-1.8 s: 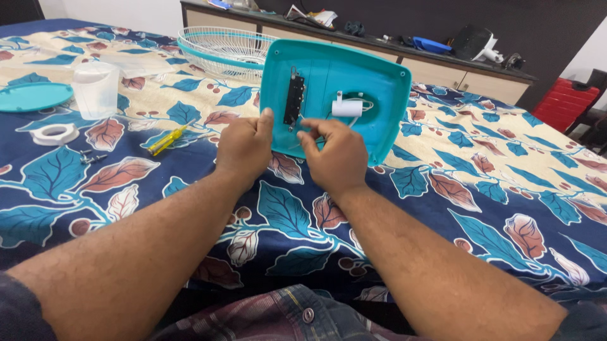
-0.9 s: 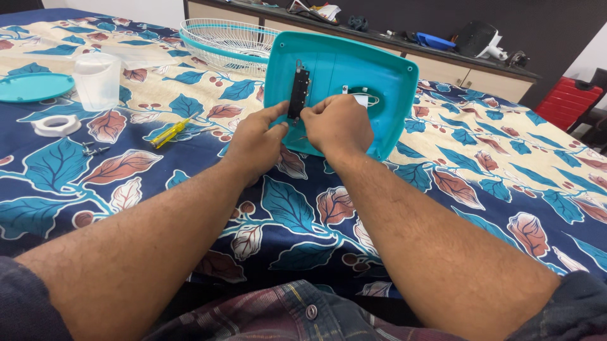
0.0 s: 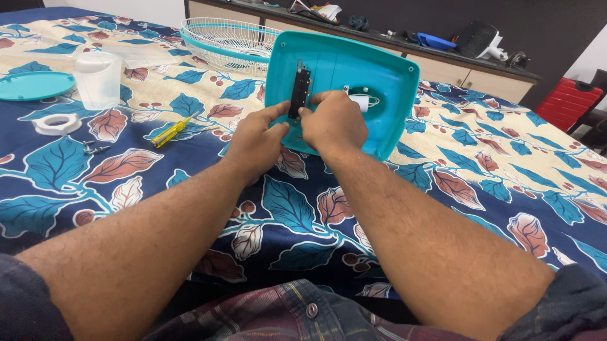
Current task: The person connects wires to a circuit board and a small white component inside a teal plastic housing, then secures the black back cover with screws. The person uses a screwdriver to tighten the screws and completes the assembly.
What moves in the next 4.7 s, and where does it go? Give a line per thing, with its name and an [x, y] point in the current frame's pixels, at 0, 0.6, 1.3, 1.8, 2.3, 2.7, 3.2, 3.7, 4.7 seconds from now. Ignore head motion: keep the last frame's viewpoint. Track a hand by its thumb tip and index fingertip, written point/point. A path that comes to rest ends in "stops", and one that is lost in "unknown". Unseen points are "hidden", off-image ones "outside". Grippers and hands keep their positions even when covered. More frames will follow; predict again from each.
thin electrical wires: [307, 102] hidden hidden [308, 119] [309, 134] [308, 131] [307, 129] [306, 134] [306, 116]
left hand: [286, 127]/[290, 104] [286, 129]/[290, 106] [286, 127]/[290, 103] [283, 129]/[283, 101] [296, 142]/[297, 136] [296, 141]/[297, 126] [300, 133]/[295, 135] [289, 112]/[281, 137] [284, 112]/[258, 95]
right hand: [301, 113]/[313, 103] [299, 112]/[308, 107] [300, 111]/[309, 108] [310, 97]/[318, 94] [313, 142]/[310, 126] [310, 141]/[313, 133] [308, 142]/[310, 136] [307, 141]/[311, 136] [311, 103]/[314, 106]

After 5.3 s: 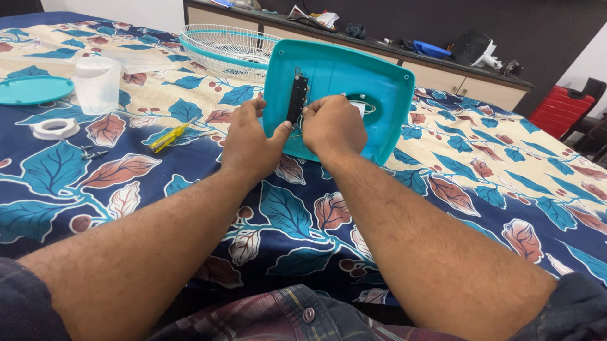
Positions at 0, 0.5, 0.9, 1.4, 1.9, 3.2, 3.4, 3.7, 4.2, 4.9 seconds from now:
right hand: [306, 111]/[307, 116] [307, 109]/[308, 114] [305, 108]/[307, 110] [308, 120]/[307, 114] [309, 112]/[312, 107] [312, 109]/[325, 97] [306, 109]/[320, 98] [302, 111]/[310, 95] [301, 109]/[306, 101] [304, 113]/[310, 103]

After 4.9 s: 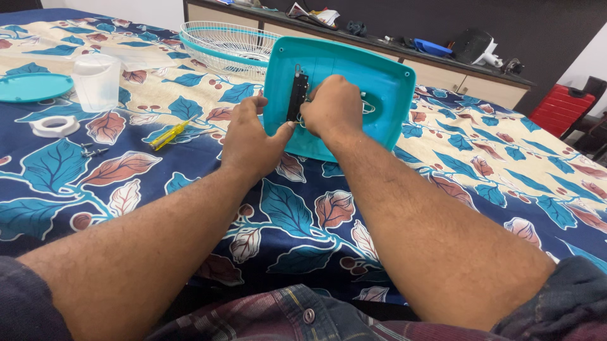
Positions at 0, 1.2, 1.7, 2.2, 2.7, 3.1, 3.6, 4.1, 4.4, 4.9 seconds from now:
left hand: [289, 126]/[259, 100] [289, 122]/[286, 117] [298, 131]/[296, 135] [304, 130]/[295, 128] [294, 116]/[283, 142] [301, 131]/[293, 132] [292, 116]/[286, 139] [295, 126]/[291, 133] [288, 114]/[282, 136] [299, 129]/[291, 131]
right hand: [306, 109]/[313, 99] [315, 135]/[319, 124] [306, 133]/[305, 124] [306, 132]/[308, 130] [305, 133]/[308, 131] [306, 134]/[309, 131] [304, 136]/[306, 132] stops

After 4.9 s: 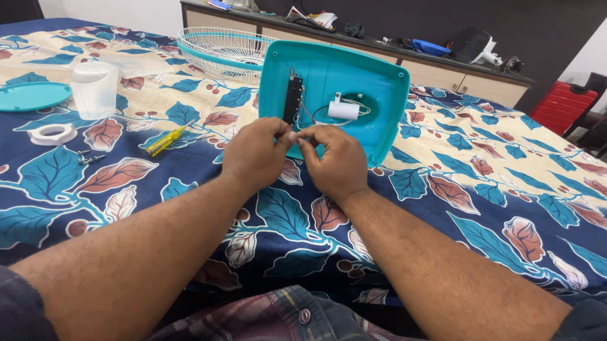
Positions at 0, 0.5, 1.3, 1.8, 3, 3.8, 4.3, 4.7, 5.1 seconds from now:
left hand: [294, 132]/[287, 134] [283, 117]/[279, 141] [286, 119]/[283, 119] [290, 124]/[286, 124] [297, 144]/[295, 133] [286, 132]/[290, 134] [300, 146]/[301, 137] [295, 138]/[288, 131] [302, 145]/[296, 135]
right hand: [298, 141]/[301, 136] [301, 136]/[303, 132] [296, 119]/[300, 115] [300, 137]/[306, 119] [308, 130]/[303, 139] [309, 129]/[306, 139] [310, 130]/[306, 141] [307, 131]/[304, 140] [312, 128]/[309, 139]

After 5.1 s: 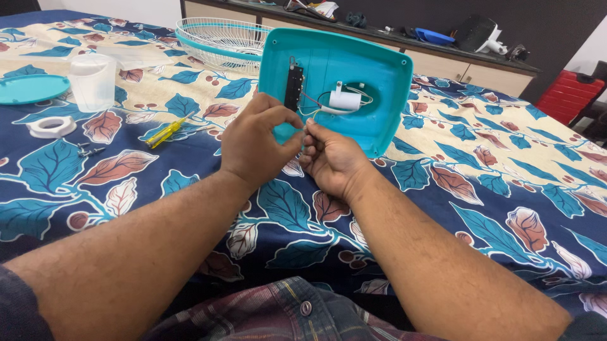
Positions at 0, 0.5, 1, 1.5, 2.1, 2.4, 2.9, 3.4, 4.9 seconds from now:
left hand: [301, 136]/[295, 125] [294, 123]/[289, 120] [300, 133]/[299, 124] [296, 129]/[292, 132] [297, 132]/[292, 125] [293, 132]/[288, 132] [294, 134]/[285, 125] [185, 135]/[178, 125] [165, 139]/[158, 131]
right hand: [311, 119]/[309, 130] [308, 120]/[305, 130] [311, 120]/[308, 130] [307, 122]/[303, 131] [309, 121]/[303, 131] [305, 125]/[300, 133] [303, 125]/[301, 134] [319, 132]/[322, 141] [209, 172]/[209, 144]

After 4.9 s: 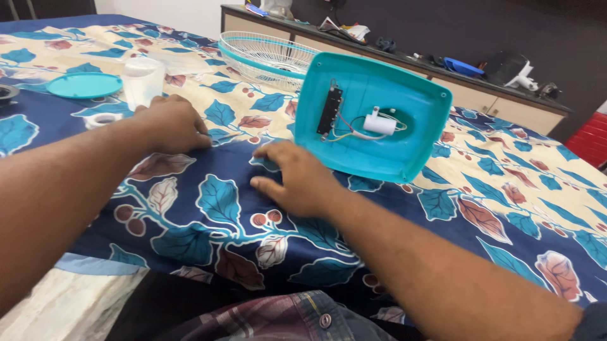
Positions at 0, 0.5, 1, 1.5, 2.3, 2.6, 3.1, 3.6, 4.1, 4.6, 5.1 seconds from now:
small metal scissors: [221, 142] [272, 135] [344, 170] [348, 172] [351, 172] [342, 166] [343, 158] [341, 158] [342, 163] [389, 190] [427, 213]
left hand: [210, 147]/[205, 138] [261, 146]/[251, 147] [336, 178]/[328, 181] [342, 180]/[337, 188] [328, 149]/[323, 161] [324, 147]/[318, 140] [328, 145]/[325, 144] [328, 144]/[324, 146] [323, 141]/[318, 142] [248, 119]/[244, 124] [318, 140]/[312, 121]
right hand: [253, 183]/[256, 156] [267, 171]/[275, 153] [333, 181]/[342, 175] [339, 182]/[343, 177] [355, 177]/[341, 174] [353, 166]/[338, 176] [355, 155]/[340, 169] [352, 155]/[339, 168] [351, 163]/[341, 171] [408, 212]/[399, 199] [462, 221]/[433, 211]

